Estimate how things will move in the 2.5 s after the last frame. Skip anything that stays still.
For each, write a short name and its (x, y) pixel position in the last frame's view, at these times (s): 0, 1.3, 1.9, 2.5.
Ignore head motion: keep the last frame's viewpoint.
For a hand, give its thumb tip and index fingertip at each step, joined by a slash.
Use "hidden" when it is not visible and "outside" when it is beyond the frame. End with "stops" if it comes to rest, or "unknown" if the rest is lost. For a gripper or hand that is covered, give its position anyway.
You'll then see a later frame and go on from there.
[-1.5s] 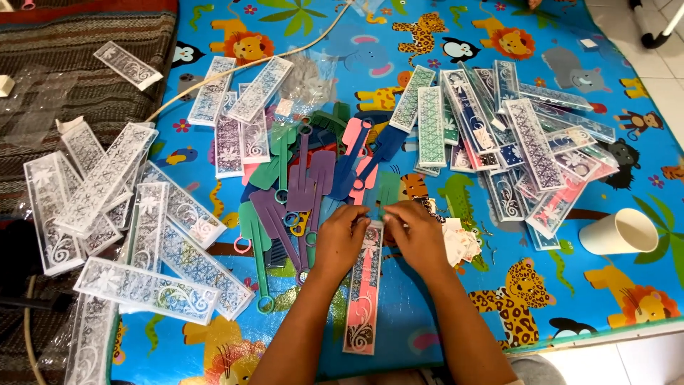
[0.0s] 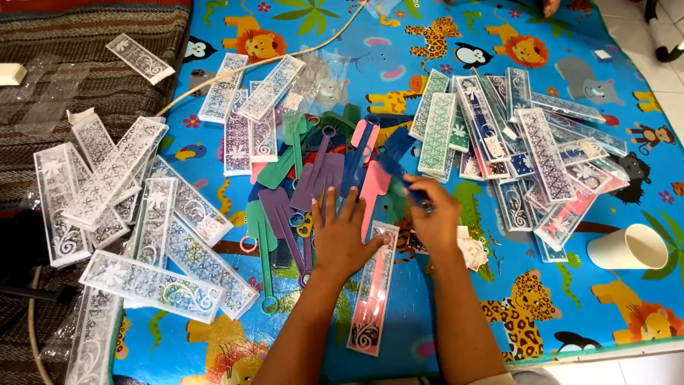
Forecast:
dark blue plastic paddle with ring handle: (403, 182) (403, 188) (422, 191) (415, 176)
right hand: (407, 188)/(409, 186) (404, 193)/(402, 207) (440, 193)/(440, 186) (418, 183)/(421, 176)

